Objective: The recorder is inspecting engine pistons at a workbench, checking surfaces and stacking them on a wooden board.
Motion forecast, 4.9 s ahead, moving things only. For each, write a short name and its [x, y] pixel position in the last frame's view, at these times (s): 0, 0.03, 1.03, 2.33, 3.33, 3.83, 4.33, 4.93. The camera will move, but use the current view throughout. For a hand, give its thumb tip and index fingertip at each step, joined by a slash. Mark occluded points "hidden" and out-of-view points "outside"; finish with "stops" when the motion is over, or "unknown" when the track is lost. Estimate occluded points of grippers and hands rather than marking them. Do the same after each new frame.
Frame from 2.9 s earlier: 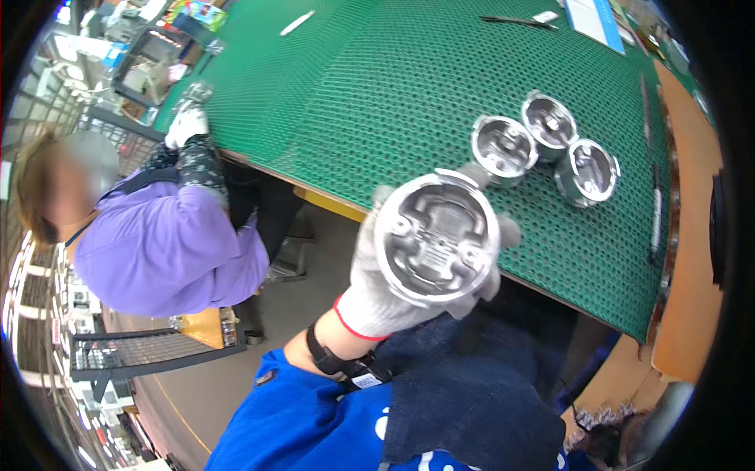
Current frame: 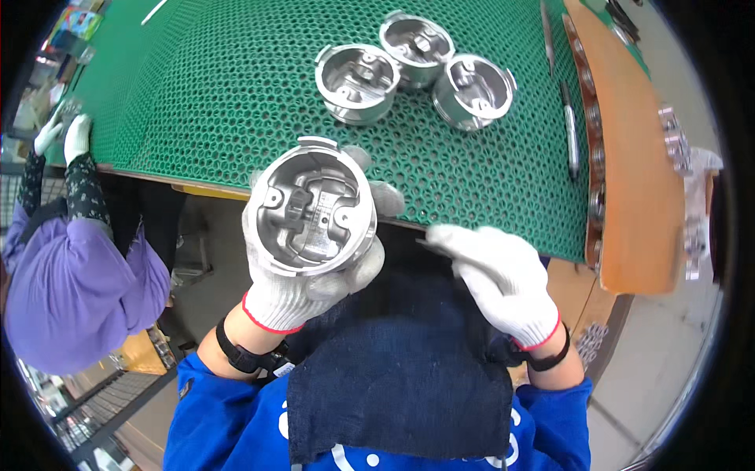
silver engine piston: [311, 210] [316, 208] [207, 92] [158, 140] [158, 140] hidden hidden hidden
silver engine piston: [474, 92] [474, 92] [474, 92] [317, 293] [323, 178] [291, 235] [333, 243] [166, 86]
silver engine piston: [356, 82] [356, 82] [356, 82] [356, 82] [356, 82] [356, 82] [356, 82] [373, 96]
thin metal deburring tool: [434, 247] [434, 242] [507, 164] hidden hidden [379, 238] hidden hidden
left hand: [277, 187]/[359, 146] [283, 189]/[364, 148] [184, 92]/[197, 61] [250, 279]/[376, 240] [153, 275]/[240, 104] [208, 197]/[322, 158] [250, 204]/[329, 159] [135, 137]/[131, 123]
right hand: [459, 262]/[440, 229] [454, 260]/[432, 229] [489, 184]/[484, 140] [462, 332]/[443, 311] [505, 228]/[473, 193] [407, 255]/[380, 226] [407, 309]/[374, 286] [417, 115]/[415, 118]

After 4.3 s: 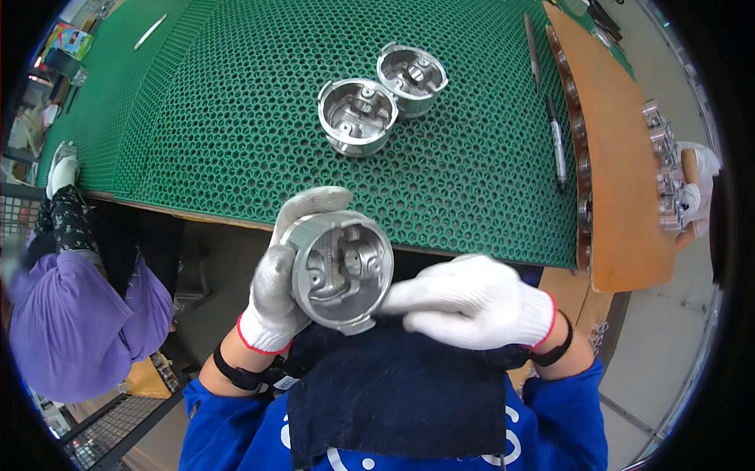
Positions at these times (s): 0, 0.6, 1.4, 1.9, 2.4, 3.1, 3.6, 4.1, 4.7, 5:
silver engine piston: [340, 270] [162, 119] [162, 119] [162, 119] [162, 119] hidden hidden hidden hidden hidden
silver engine piston: [357, 115] [369, 127] [305, 239] [332, 262] [350, 247] [324, 251] [314, 217] [246, 162] [183, 110] [183, 110]
silver engine piston: [410, 79] [410, 79] [410, 79] [410, 79] [410, 79] [410, 79] [410, 79] [410, 79] [409, 89] [322, 233]
thin metal deburring tool: hidden hidden hidden hidden hidden [395, 312] hidden hidden [424, 112] [414, 166]
left hand: [264, 242]/[329, 189] [134, 170]/[128, 154] [258, 225]/[342, 169] [251, 224]/[338, 179] [316, 273]/[302, 160] [267, 235]/[347, 190] [246, 203]/[282, 158] [171, 133]/[187, 118] [249, 230]/[237, 170] [251, 221]/[302, 163]
right hand: [413, 325]/[381, 307] [411, 144]/[408, 145] [458, 263]/[443, 230] [447, 292]/[430, 272] [456, 318]/[413, 316] [420, 306]/[401, 289] [387, 303]/[352, 295] unknown

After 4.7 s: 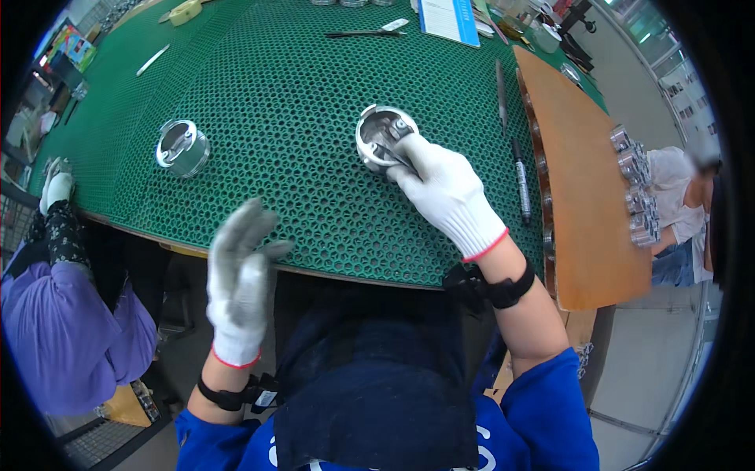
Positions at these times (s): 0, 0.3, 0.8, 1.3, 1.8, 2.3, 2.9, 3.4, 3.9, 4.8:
silver engine piston: [386, 138] [309, 264] [318, 284] [336, 299] [315, 269] [323, 301] [336, 295] [233, 146] [223, 129] [223, 129]
silver engine piston: hidden hidden hidden hidden hidden hidden hidden hidden [633, 225] [643, 273]
silver engine piston: hidden hidden hidden hidden hidden hidden hidden hidden [654, 206] [617, 231]
silver engine piston: hidden hidden hidden hidden hidden hidden hidden hidden [634, 195] [682, 223]
thin metal deburring tool: [399, 159] [390, 206] [369, 300] [395, 298] [423, 295] [390, 318] hidden hidden hidden hidden
left hand: [247, 258]/[235, 206] [251, 250]/[293, 203] [266, 274]/[340, 231] [246, 272]/[314, 222] [230, 247]/[312, 213] [258, 256]/[338, 226] [259, 260]/[317, 221] [208, 155]/[208, 132] [277, 193]/[278, 166] [285, 192]/[291, 169]
right hand: [392, 174]/[396, 152] [424, 318]/[376, 262] [405, 314]/[384, 288] [412, 320]/[396, 304] [443, 306]/[426, 278] [413, 326]/[393, 306] [413, 328]/[389, 312] [570, 274]/[561, 238] [645, 220]/[647, 199] [655, 259]/[653, 233]

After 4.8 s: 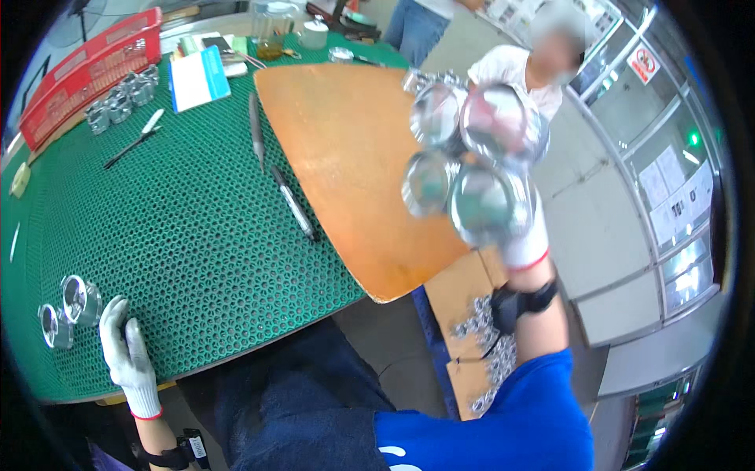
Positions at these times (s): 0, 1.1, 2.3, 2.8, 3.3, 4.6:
silver engine piston: [491, 203] [344, 302] [314, 349] [191, 301] [164, 345] [186, 394]
silver engine piston: [431, 184] [266, 346] [237, 378] [177, 236] [173, 262] [173, 262]
silver engine piston: [501, 124] [281, 224] [265, 270] [140, 285] [141, 294] [141, 294]
silver engine piston: [439, 115] [211, 265] [190, 310] [138, 231] [135, 242] [135, 242]
thin metal deburring tool: hidden hidden hidden hidden [202, 356] [221, 415]
left hand: [127, 324]/[121, 304] [93, 326]/[80, 303] [100, 331]/[91, 307] [105, 335]/[94, 312] [128, 387]/[127, 336] [120, 390]/[159, 343]
right hand: [495, 180]/[480, 155] [313, 291]/[273, 298] [275, 342]/[256, 320] [185, 277]/[160, 264] [198, 378]/[186, 351] [249, 411]/[211, 407]

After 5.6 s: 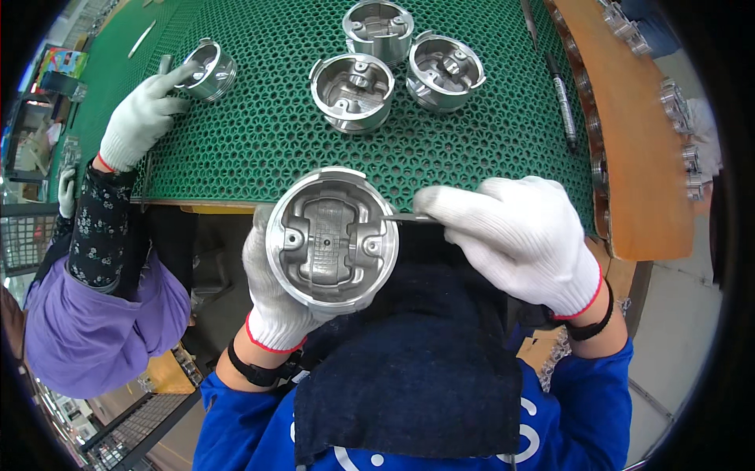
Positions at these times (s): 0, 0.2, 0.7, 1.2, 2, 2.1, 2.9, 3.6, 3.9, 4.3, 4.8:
silver engine piston: [332, 240] [335, 236] [176, 121] [167, 124] stops
silver engine piston: [444, 73] [444, 73] [447, 77] [294, 224] [321, 253] [326, 249] [291, 235] [254, 140] [201, 98] stops
silver engine piston: [352, 92] [352, 92] [352, 92] [352, 92] [352, 92] [352, 92] [352, 92] [352, 92] [360, 98] [263, 209] [289, 222]
thin metal deburring tool: [409, 218] [430, 181] [473, 99] [450, 149] [391, 263] [391, 280] [383, 262] [386, 157] [387, 114] [386, 175] [380, 302]
left hand: [252, 192]/[343, 172] [244, 200]/[325, 167] [151, 140]/[155, 121] [210, 198]/[319, 135] [221, 200]/[347, 176] [225, 202]/[348, 173] [227, 202]/[325, 163] [211, 147]/[230, 97] [194, 143]/[179, 111] [206, 201]/[282, 145] [223, 197]/[313, 150]
right hand: [455, 236]/[433, 208] [431, 284]/[399, 261] [462, 118]/[467, 91] [440, 271]/[395, 213] [453, 268]/[403, 247] [442, 281]/[394, 257] [418, 277]/[386, 253] [405, 234]/[370, 214] [386, 138]/[387, 107] [423, 246]/[374, 193] [429, 280]/[388, 252]

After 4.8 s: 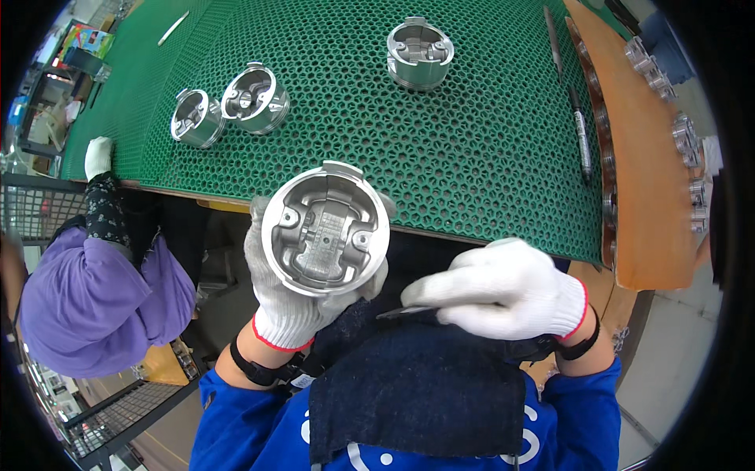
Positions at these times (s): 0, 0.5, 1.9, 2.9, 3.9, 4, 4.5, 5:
silver engine piston: [326, 231] [362, 261] [331, 148] [290, 91] stops
silver engine piston: [419, 54] [419, 54] [419, 54] [317, 262] [344, 220] [301, 226] [304, 263] [265, 258]
thin metal deburring tool: [403, 312] [415, 319] hidden [447, 289] hidden hidden [384, 293] hidden
left hand: [258, 200]/[349, 163] [273, 217]/[332, 162] [300, 139]/[303, 105] [258, 227]/[370, 172] [189, 304]/[288, 143] [202, 228]/[317, 163] [224, 233]/[337, 187] [193, 237]/[236, 182]
right hand: [449, 294]/[416, 265] [449, 334]/[402, 312] [469, 211]/[439, 189] [484, 302]/[458, 265] [523, 302]/[487, 277] [517, 298]/[490, 260] [414, 309]/[393, 290] [360, 332]/[332, 307]

